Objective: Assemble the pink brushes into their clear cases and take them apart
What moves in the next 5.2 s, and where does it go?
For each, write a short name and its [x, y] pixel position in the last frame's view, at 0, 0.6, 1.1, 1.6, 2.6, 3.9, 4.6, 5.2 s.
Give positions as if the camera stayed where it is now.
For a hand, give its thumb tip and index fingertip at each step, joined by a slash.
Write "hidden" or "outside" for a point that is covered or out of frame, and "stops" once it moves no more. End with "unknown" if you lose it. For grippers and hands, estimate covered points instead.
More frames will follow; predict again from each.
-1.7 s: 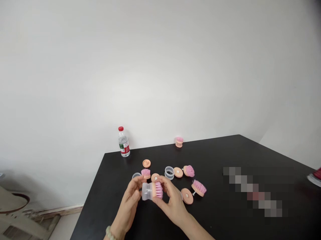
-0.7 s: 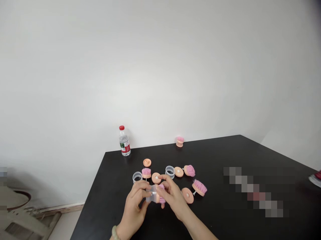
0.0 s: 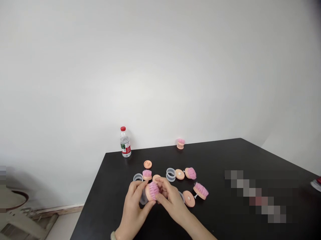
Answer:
pink brush head: [152, 191] [134, 179] [130, 183] [136, 186] [138, 187] [139, 189] [139, 191] [141, 190]
clear plastic case: [144, 197] [139, 190] [140, 184] [144, 185] [147, 187] [146, 190] [146, 193] [150, 188]
peach round cap: [147, 164] [146, 164] [148, 166] [152, 185] [154, 186] [153, 190] [154, 193] [155, 187]
left hand: [153, 198]/[150, 182] [133, 182]/[135, 174] [134, 183]/[132, 175] [139, 185]/[140, 177] [142, 189]/[142, 181] [145, 191]/[143, 187] [145, 190]/[147, 187] [150, 197]/[144, 183]
right hand: [154, 193]/[153, 182] [142, 162]/[142, 159] [146, 170]/[145, 161] [151, 194]/[157, 188] [149, 198]/[153, 178] [148, 199]/[151, 182] [150, 200]/[151, 188] [156, 193]/[152, 173]

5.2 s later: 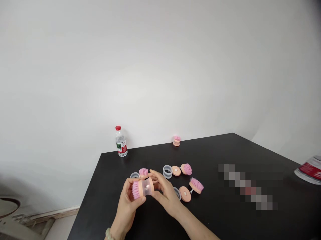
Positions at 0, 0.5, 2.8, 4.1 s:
pink brush head: [137, 189] [139, 190] hidden [169, 142]
clear plastic case: [146, 187] [148, 189] hidden [169, 146]
peach round cap: [151, 186] [153, 188] hidden [169, 148]
left hand: [146, 196]/[140, 182] [148, 198]/[142, 183] [142, 186]/[137, 177] unknown
right hand: [152, 192]/[148, 172] [149, 186]/[152, 190] unknown

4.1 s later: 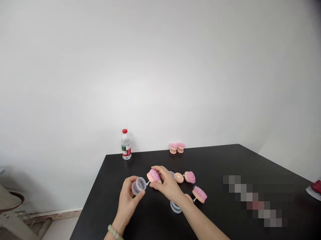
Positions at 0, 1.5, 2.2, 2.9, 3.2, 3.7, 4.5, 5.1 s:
pink brush head: [153, 177] [159, 199] [157, 199] [158, 194] [157, 196] [159, 195] [155, 191] [156, 193]
right hand: [150, 183]/[150, 169] [151, 212]/[156, 187] [156, 205]/[154, 190] [156, 200]/[155, 184] [157, 203]/[155, 188] [156, 200]/[156, 183] [155, 202]/[157, 178] [155, 200]/[157, 177]

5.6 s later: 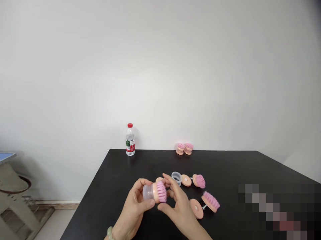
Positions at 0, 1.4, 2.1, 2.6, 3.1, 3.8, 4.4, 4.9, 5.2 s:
pink brush head: [160, 192] hidden [139, 181] [140, 178] [144, 184] [146, 186] [147, 186] [148, 187] [149, 189]
clear plastic case: [148, 193] hidden [145, 190] [146, 187] [152, 189] [155, 192] [156, 193] stops
peach round cap: [160, 180] [161, 187] [160, 189] [159, 191] [164, 194] [160, 197] stops
right hand: [157, 203]/[161, 176] [159, 189]/[155, 187] [161, 192]/[155, 183] [161, 200]/[155, 180] [165, 204]/[163, 185] [160, 204]/[160, 186] [160, 203]/[160, 187] [159, 205]/[161, 186] [163, 202]/[160, 189]

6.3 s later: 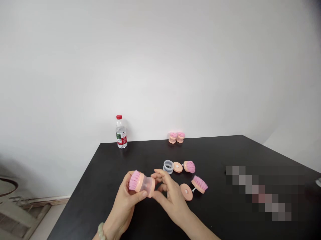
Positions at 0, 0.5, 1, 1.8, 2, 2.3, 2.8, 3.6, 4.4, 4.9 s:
pink brush head: [136, 181] [139, 181] [151, 167] [163, 137] stops
clear plastic case: [146, 185] [149, 187] [151, 177] [162, 141] stops
peach round cap: [151, 187] [153, 189] [151, 181] [162, 143] stops
clear plastic case: [168, 167] [168, 167] [168, 167] [168, 167] [168, 167] [168, 167] [159, 167] [142, 182] [146, 185] [145, 187]
peach round cap: [178, 167] [178, 167] [178, 167] [178, 167] [178, 167] [178, 167] [175, 167] [172, 166] [154, 183] [154, 186]
left hand: [149, 190]/[142, 178] [150, 191]/[143, 176] [148, 189]/[138, 168] unknown
right hand: [152, 189]/[152, 174] [146, 198]/[146, 182] [149, 177]/[148, 162] [163, 139]/[164, 135] [163, 138]/[164, 134] [162, 149]/[162, 143] [159, 178]/[156, 163] [175, 171]/[170, 167] [152, 191]/[150, 171] [153, 198]/[149, 173]

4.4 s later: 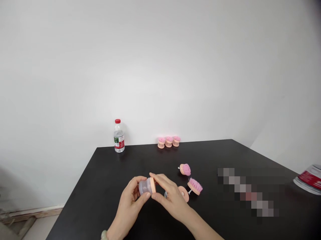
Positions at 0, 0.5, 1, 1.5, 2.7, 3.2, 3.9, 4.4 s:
clear plastic case: [145, 187] [145, 189] [145, 194] [150, 191] [144, 188] [144, 190] [145, 190] [146, 194]
peach round cap: [152, 186] [153, 189] [153, 194] [157, 191] [151, 188] [150, 197] [138, 194] [140, 197]
pink brush head: [185, 169] [185, 169] [185, 169] [185, 169] [185, 169] [186, 169] [161, 188] [157, 192]
left hand: [150, 190]/[148, 181] [151, 191]/[151, 183] [147, 184]/[151, 192] [153, 195]/[150, 181] [149, 190]/[144, 180] [150, 191]/[148, 180] [149, 198]/[147, 184] [153, 200]/[152, 185]
right hand: [151, 194]/[148, 174] [152, 199]/[148, 176] [153, 202]/[146, 184] [154, 194]/[154, 196] [163, 180]/[164, 163] [185, 170]/[182, 162] [160, 196]/[157, 181] [157, 201]/[152, 184]

